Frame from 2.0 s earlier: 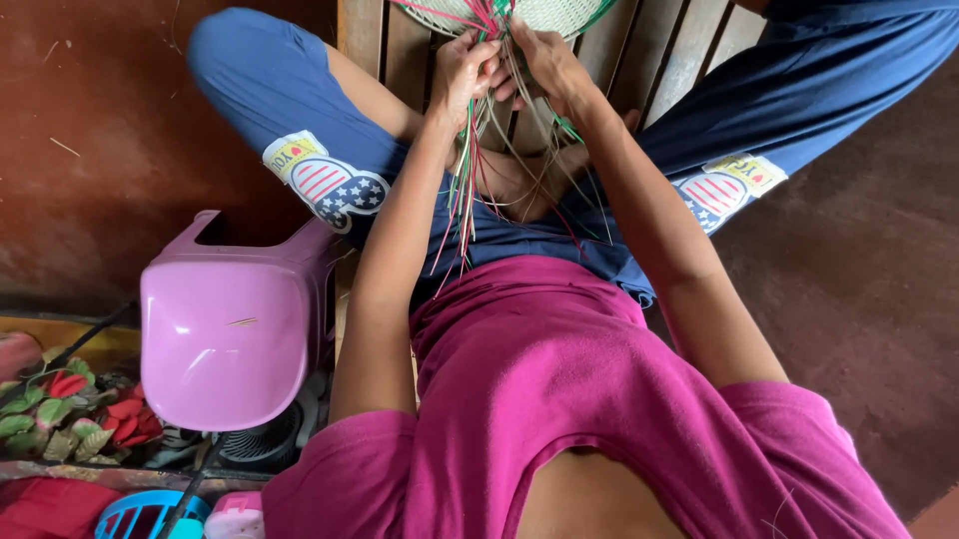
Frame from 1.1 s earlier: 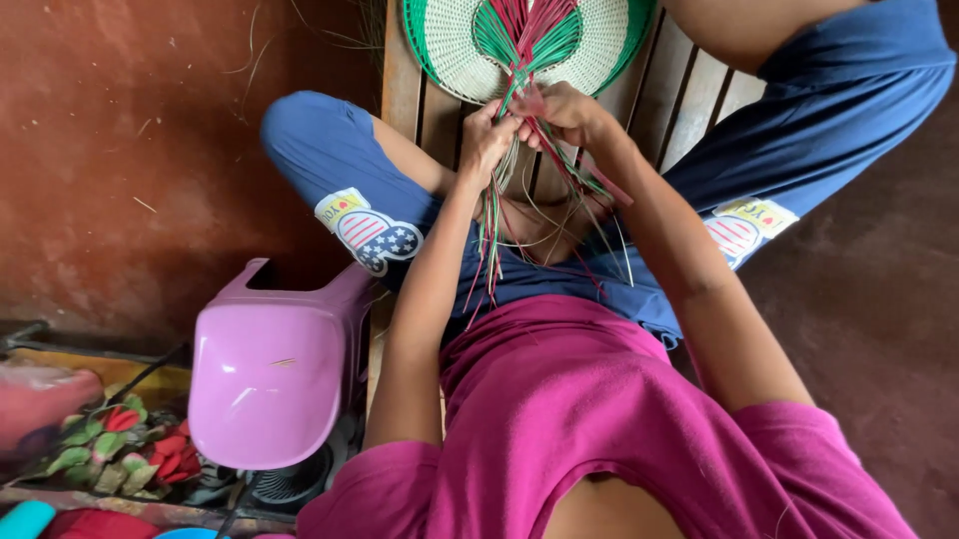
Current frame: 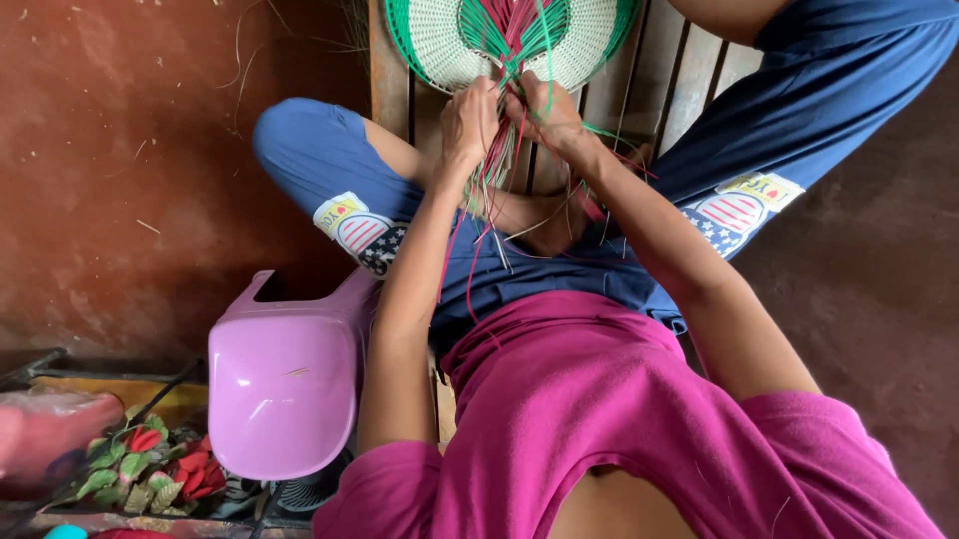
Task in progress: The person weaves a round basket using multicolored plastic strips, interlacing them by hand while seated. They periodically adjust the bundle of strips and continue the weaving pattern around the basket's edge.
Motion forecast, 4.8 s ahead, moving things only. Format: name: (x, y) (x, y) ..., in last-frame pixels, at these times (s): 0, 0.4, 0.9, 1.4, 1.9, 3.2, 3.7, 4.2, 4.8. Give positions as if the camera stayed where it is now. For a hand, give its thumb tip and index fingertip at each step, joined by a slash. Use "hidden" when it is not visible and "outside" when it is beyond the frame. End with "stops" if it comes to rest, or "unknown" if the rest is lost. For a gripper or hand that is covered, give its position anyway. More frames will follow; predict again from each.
round woven fan with loose colored strips: (509, 33) (515, 34) (516, 37) (513, 38) (512, 36) (517, 46) (516, 51) stops
left hand: (495, 93)/(489, 100) (493, 96)/(499, 114) (498, 84)/(498, 107) (497, 78)/(509, 94) (489, 83)/(484, 101) (508, 94)/(497, 91) (512, 85)/(506, 83) (510, 100)/(492, 112) (511, 104)/(517, 118)
right hand: (508, 98)/(524, 102) (526, 117)/(534, 94) (511, 109)/(530, 96) (518, 84)/(525, 98) (506, 82)/(523, 106) (520, 105)/(520, 113) stops

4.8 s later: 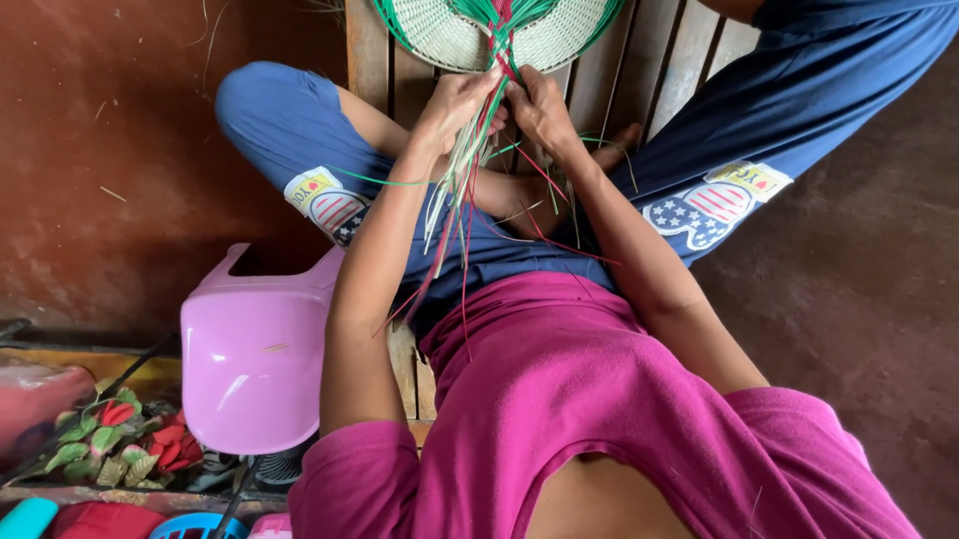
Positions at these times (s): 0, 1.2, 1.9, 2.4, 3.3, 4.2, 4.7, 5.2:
round woven fan with loose colored strips: (499, 22) (500, 27) (497, 38) (487, 36) (490, 40) (498, 35) (503, 53) (489, 43)
left hand: (499, 79)/(505, 95) (503, 78)/(496, 90) (494, 77)/(476, 100) (496, 76)/(497, 97) (497, 69)/(489, 98) (505, 66)/(490, 98) (502, 70)/(505, 96) (495, 86)/(493, 96)
right hand: (509, 84)/(517, 96) (515, 96)/(511, 62) (509, 91)/(515, 101) (506, 46)/(511, 54) (507, 66)/(520, 75) (531, 65)/(535, 70) (488, 134)/(478, 144) (516, 50)/(531, 71)

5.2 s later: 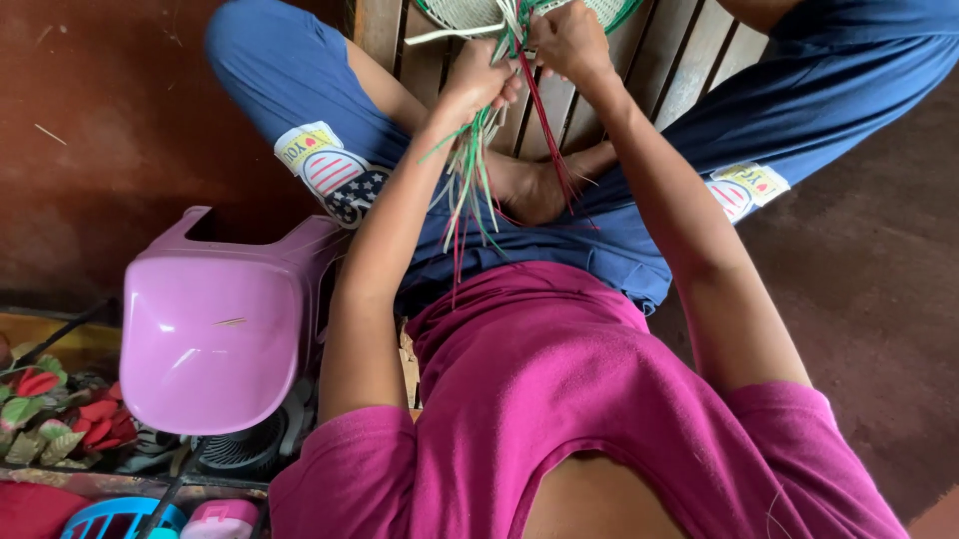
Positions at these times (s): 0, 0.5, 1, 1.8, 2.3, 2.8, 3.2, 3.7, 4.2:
left hand: (512, 61)/(510, 71) (514, 61)/(508, 71) (526, 44)/(518, 64) (501, 66)/(499, 88) (501, 43)/(495, 49) (505, 42)/(500, 57) (488, 51)/(487, 64) (485, 41)/(483, 61) (538, 123)/(528, 131)
right hand: (539, 25)/(551, 50) (526, 47)/(528, 72) (516, 30)/(514, 67) (523, 71)/(533, 61) (514, 48)/(538, 63) (511, 66)/(535, 60) (518, 32)/(533, 65) (514, 34)/(538, 68) (510, 68)/(533, 74)

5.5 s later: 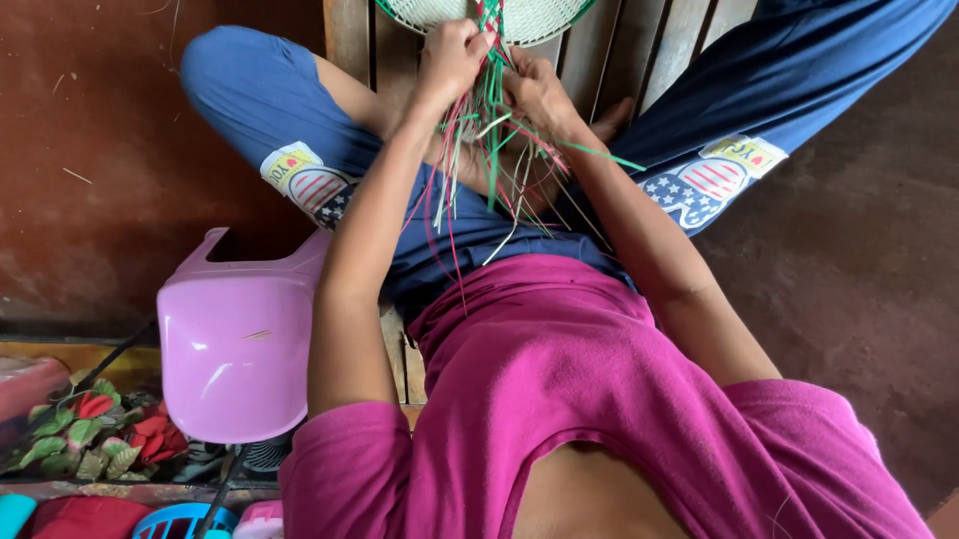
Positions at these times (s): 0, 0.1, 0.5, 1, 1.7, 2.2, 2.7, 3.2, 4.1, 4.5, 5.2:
round woven fan with loose colored strips: (489, 15) (489, 13) (485, 19) (485, 36) outside outside outside outside outside outside outside
left hand: (494, 34)/(470, 53) (493, 37)/(473, 54) (469, 75)/(468, 33) (462, 81)/(469, 82) (493, 35)/(490, 34) (480, 16)/(481, 24) (465, 35)/(474, 51) (459, 39)/(458, 52) unknown
right hand: (498, 76)/(496, 78) (496, 75)/(498, 79) (494, 73)/(502, 33) (504, 84)/(494, 63) (507, 107)/(501, 69) (494, 101)/(507, 96) (506, 33)/(511, 63) (569, 1)/(568, 16) outside outside (193, 157)/(113, 102)

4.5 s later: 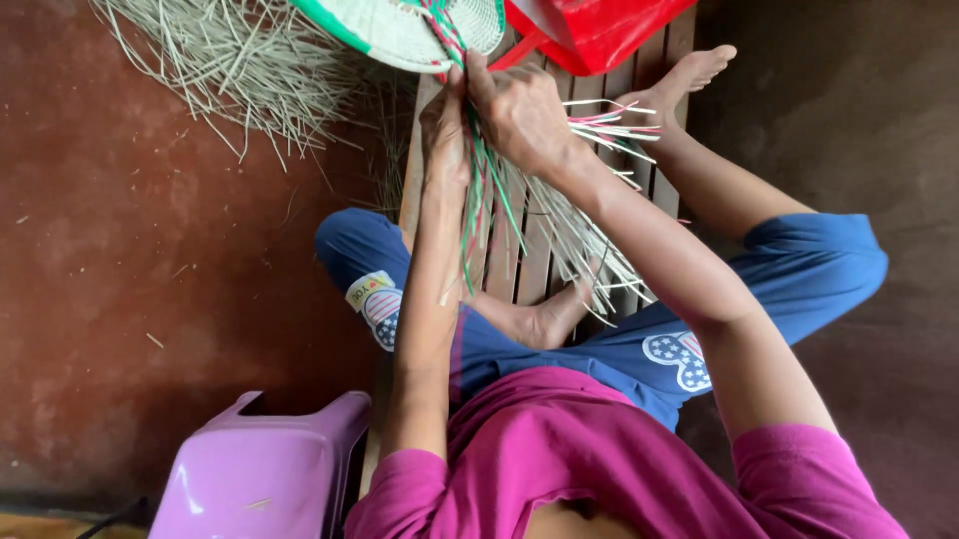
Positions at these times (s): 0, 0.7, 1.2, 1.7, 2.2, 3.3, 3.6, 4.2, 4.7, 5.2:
round woven fan with loose colored strips: (420, 27) (151, 62) (379, 20) (533, 226) (544, 220) (547, 220) (546, 222) (543, 224) (561, 234) (552, 235)
left hand: (455, 71)/(476, 73) (236, 115)/(269, 94) (281, 56)/(287, 57) (473, 182)/(470, 178) (475, 186)/(457, 180) (505, 174)/(504, 177) (503, 173)/(506, 175) (502, 177)/(502, 185) (526, 177)/(487, 203) (516, 179)/(486, 195)
right hand: (477, 89)/(473, 55) (377, 206)/(352, 174) (388, 163)/(380, 113) (472, 209)/(485, 195) (477, 178)/(508, 183) (499, 148)/(499, 145) (499, 139)/(505, 142) (505, 163)/(502, 162) (513, 158)/(533, 149) (503, 142)/(508, 125)

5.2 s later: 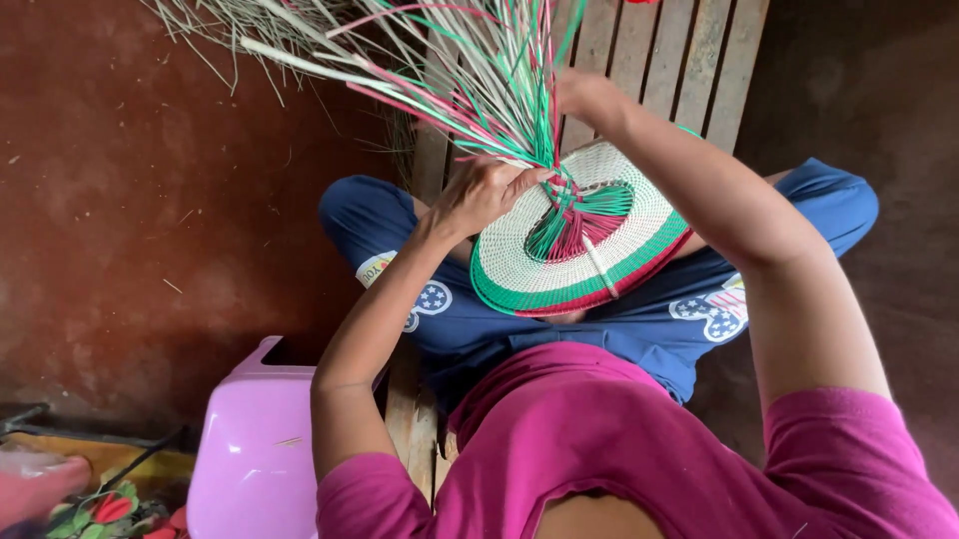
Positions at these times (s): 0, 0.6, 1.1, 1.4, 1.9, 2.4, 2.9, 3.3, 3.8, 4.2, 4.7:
round woven fan with loose colored strips: (581, 225) (575, 225) (583, 227) (577, 227) (565, 226) (561, 228) (565, 228) (566, 228) (580, 239) (576, 239) (562, 233)
left hand: (545, 177)/(509, 190) (539, 150)/(496, 175) (533, 163)/(527, 172) (522, 168)/(513, 181) (506, 151)/(494, 176) (510, 175)/(495, 188) (555, 193)/(540, 205) (527, 164)/(533, 150) (559, 209)/(563, 176) (552, 193)/(532, 184) (532, 169)/(516, 185)
right hand: (529, 102)/(536, 76) (493, 129)/(509, 133) (467, 94)/(492, 103) (445, 88)/(473, 98) (512, 179)/(515, 127) (505, 176)/(516, 152) (521, 161)/(525, 167) (538, 148)/(551, 166) (550, 126)/(537, 98) (545, 123)/(542, 96) (463, 166)/(474, 173)

